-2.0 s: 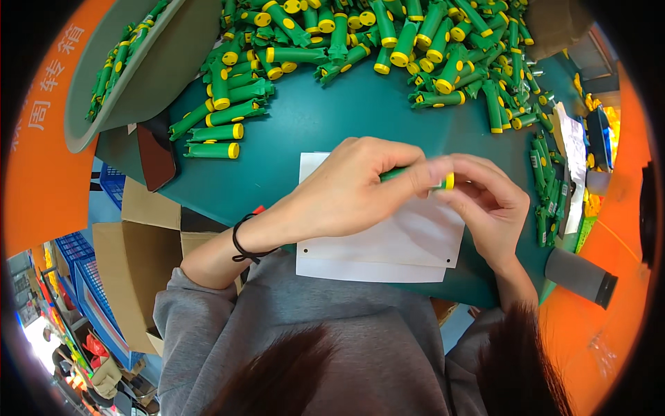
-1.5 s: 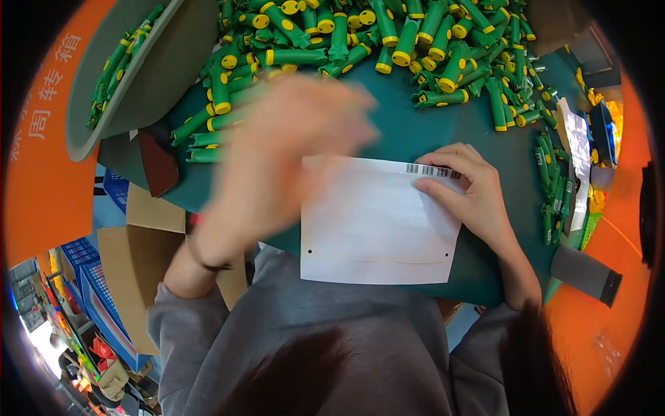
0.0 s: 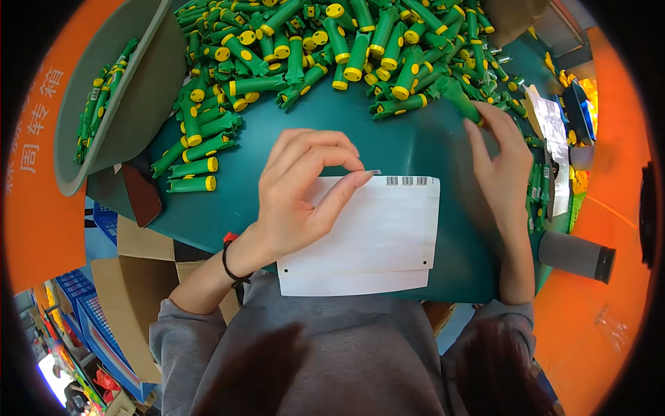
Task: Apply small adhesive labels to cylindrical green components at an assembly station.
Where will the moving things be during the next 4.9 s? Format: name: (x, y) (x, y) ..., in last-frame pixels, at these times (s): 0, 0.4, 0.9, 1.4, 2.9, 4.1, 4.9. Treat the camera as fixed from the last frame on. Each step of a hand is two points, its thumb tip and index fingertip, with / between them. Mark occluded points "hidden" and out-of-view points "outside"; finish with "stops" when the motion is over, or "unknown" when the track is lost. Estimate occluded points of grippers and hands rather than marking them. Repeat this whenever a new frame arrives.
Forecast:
white barcode label sheet: (359, 227) (359, 227) (359, 227) (359, 227) (348, 232) stops
green cylinder with yellow cap: (459, 101) (399, 152) (383, 184) (382, 186) hidden hidden hidden
green cylinder with yellow cap: (400, 106) (400, 106) (400, 106) (400, 106) (400, 106) (385, 178) (373, 195)
small barcode sticker: (372, 173) (398, 180) (413, 187) (411, 189) hidden hidden hidden
small barcode sticker: (392, 181) hidden hidden hidden (391, 183) (415, 184) hidden
left hand: (358, 177)/(353, 167) (373, 184)/(372, 173) (390, 191)/(387, 181) (388, 190)/(383, 180) (371, 192)/(375, 180) (387, 185)/(386, 173) (393, 188)/(380, 190)
right hand: (466, 130)/(472, 110) (419, 180)/(417, 143) (413, 205)/(412, 163) (411, 206)/(410, 168) (406, 185)/(401, 178) (420, 195)/(420, 168) (414, 205)/(415, 172)

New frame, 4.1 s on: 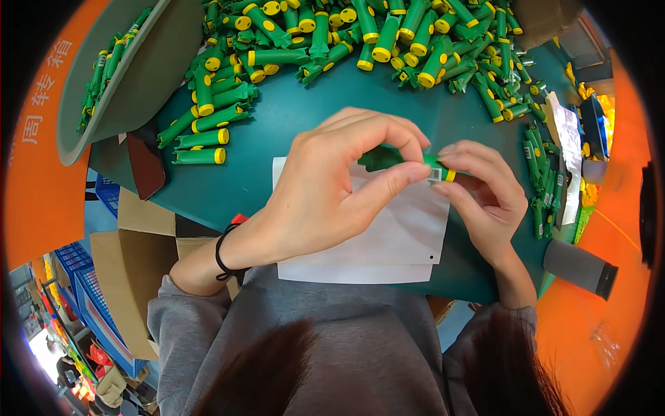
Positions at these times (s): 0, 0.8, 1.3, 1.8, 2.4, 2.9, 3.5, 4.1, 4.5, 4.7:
green cylinder with yellow cap: (408, 164) (394, 181) hidden hidden hidden hidden hidden hidden hidden hidden
green cylinder with yellow cap: hidden hidden hidden hidden hidden (440, 160) (402, 184) (404, 187) (405, 193) (386, 157)
small barcode sticker: hidden hidden (418, 172) (417, 173) (416, 180) (446, 101) (431, 190) (427, 191) (429, 196) hidden
left hand: (409, 172)/(409, 160) (414, 175)/(399, 177) (383, 161)/(394, 139) (398, 182)/(408, 172) (398, 176)/(403, 169) (414, 181)/(422, 105) (412, 192)/(413, 183) (410, 190)/(409, 182) (418, 195)/(418, 192) (368, 139)/(381, 145)
right hand: (439, 187)/(442, 159) (432, 195)/(437, 162) (430, 181)/(429, 171) (428, 178)/(426, 172) (445, 160)/(446, 150) (478, 154)/(463, 146) (429, 207)/(430, 167) (427, 211)/(427, 170) (431, 213)/(429, 176) (431, 201)/(436, 154)

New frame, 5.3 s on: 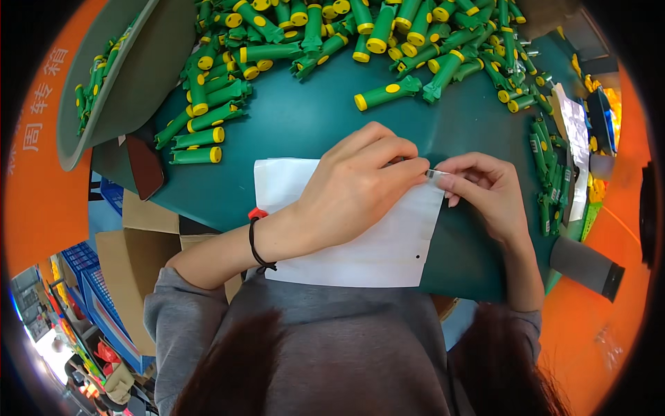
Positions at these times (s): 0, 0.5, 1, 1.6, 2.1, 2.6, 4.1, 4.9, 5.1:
white barcode label sheet: (348, 220) (347, 218) (346, 219) (345, 215) (345, 215) (345, 215) (345, 215) (350, 203) (354, 218)
green cylinder with yellow cap: (444, 76) (444, 76) (444, 76) (444, 76) (427, 156) (420, 172) (144, 17) hidden hidden
small barcode sticker: (431, 174) (429, 171) (426, 171) (428, 163) (428, 100) (447, 187) hidden hidden hidden
left hand: (412, 183)/(423, 166) (404, 179)/(415, 164) (405, 176)/(413, 166) (410, 167)/(408, 155) (413, 165)/(399, 93) (424, 187)/(423, 174) (101, 48)/(142, 34) (266, 187)/(258, 164) (268, 181)/(259, 157)
right hand: (441, 181)/(437, 168) (441, 174)/(436, 166) (440, 175)/(435, 167) (461, 104)/(457, 79) (444, 173)/(451, 145) (440, 191)/(446, 157) (450, 174)/(457, 137) (441, 188)/(443, 149) (440, 196)/(436, 158)

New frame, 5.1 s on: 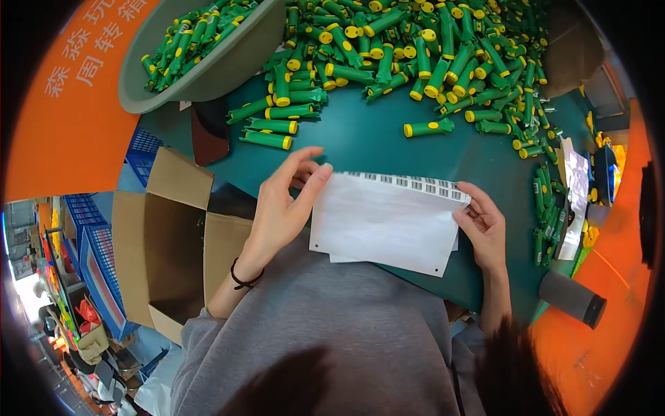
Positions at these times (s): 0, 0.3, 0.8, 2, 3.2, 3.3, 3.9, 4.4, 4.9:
left hand: (326, 175)/(320, 155) (325, 181)/(320, 158) (358, 191)/(361, 159) (367, 181)/(366, 161) (357, 177)/(359, 163) (355, 178)/(359, 165) (349, 183)/(359, 167) stops
right hand: (454, 216)/(456, 185) (457, 211)/(462, 190) (458, 219)/(464, 192) (390, 180)/(392, 166) (402, 183)/(397, 163) (405, 184)/(401, 165) (417, 188)/(415, 171) (436, 193)/(438, 173) (441, 193)/(442, 176)

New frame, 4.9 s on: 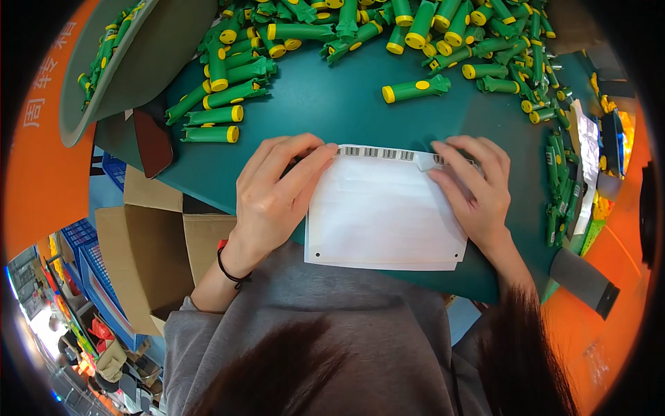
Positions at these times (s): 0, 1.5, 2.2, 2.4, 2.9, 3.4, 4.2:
green cylinder with yellow cap: (416, 89) (419, 91) (470, 148) (433, 159) (430, 148) (424, 153) (421, 158)
small barcode sticker: hidden (395, 104) (429, 87) (482, 79) (449, 146) (455, 164) (446, 168)
left hand: (321, 164)/(331, 146) (372, 114)/(368, 97) (432, 177)/(403, 77) (435, 185)/(432, 55) (416, 150)/(412, 125) (436, 165)/(432, 152) (435, 172)/(428, 141)
right hand: (441, 170)/(442, 150) (435, 103)/(428, 69) (465, 161)/(462, 124) (430, 190)/(428, 154) (446, 177)/(455, 134) (442, 182)/(451, 139) (445, 185)/(447, 145)

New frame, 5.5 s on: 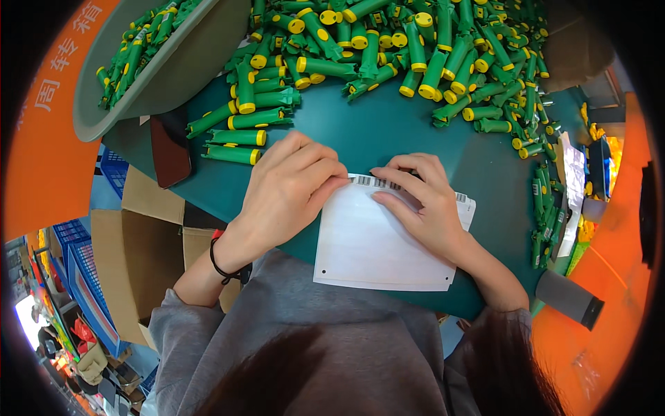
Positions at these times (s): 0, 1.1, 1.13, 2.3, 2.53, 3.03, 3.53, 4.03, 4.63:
green cylinder with yellow cap: (432, 75) (408, 191) (409, 192) (401, 201) (162, 42) hidden hidden hidden hidden
green cylinder with yellow cap: (451, 109) (451, 109) (451, 109) (451, 109) (451, 109) (451, 109) (457, 120) (426, 192) (424, 204)
small barcode sticker: (350, 180) (436, 188) (439, 193) (424, 205) hidden hidden hidden hidden hidden
small barcode sticker: hidden hidden hidden hidden (365, 179) (367, 179) (363, 154) (407, 116) (443, 207)
left hand: (338, 182)/(338, 174) (415, 195)/(411, 178) (419, 198)/(414, 183) (415, 211)/(409, 209) (179, 48)/(188, 39) (355, 184)/(356, 173) (353, 172)/(349, 147) (407, 194)/(398, 122) (429, 207)/(427, 198)
right hand: (383, 197)/(379, 173) (428, 213)/(434, 175) (428, 214)/(434, 175) (422, 220)/(426, 181) (410, 201)/(411, 166) (397, 198)/(399, 176) (468, 136)/(451, 116) (427, 208)/(433, 176) (432, 220)/(438, 183)

